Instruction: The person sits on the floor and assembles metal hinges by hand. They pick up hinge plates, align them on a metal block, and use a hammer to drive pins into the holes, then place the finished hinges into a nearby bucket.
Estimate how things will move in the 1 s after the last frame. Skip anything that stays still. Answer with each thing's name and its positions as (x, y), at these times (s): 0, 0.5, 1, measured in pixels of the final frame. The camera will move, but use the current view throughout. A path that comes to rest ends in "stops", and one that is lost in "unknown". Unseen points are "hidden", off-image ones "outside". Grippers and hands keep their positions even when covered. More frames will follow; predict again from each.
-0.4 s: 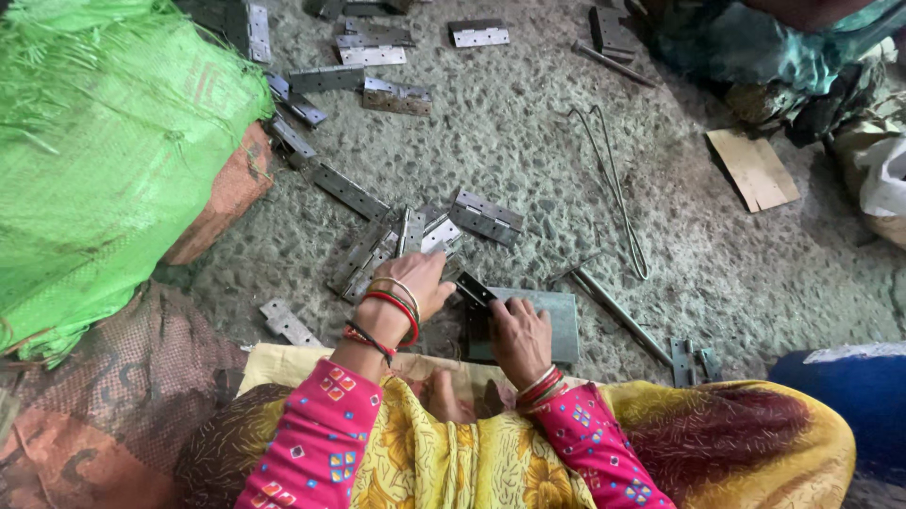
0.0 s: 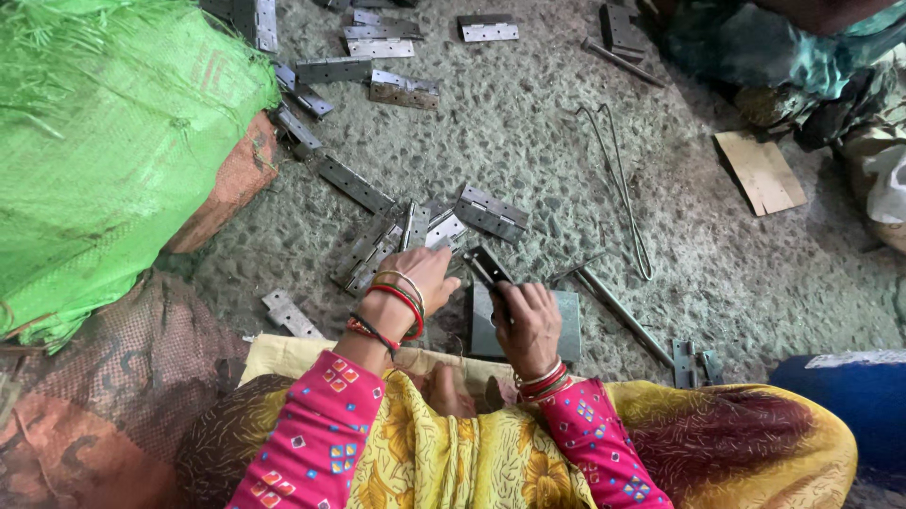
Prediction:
dark metal hinge: (488, 267) (474, 288) (483, 281)

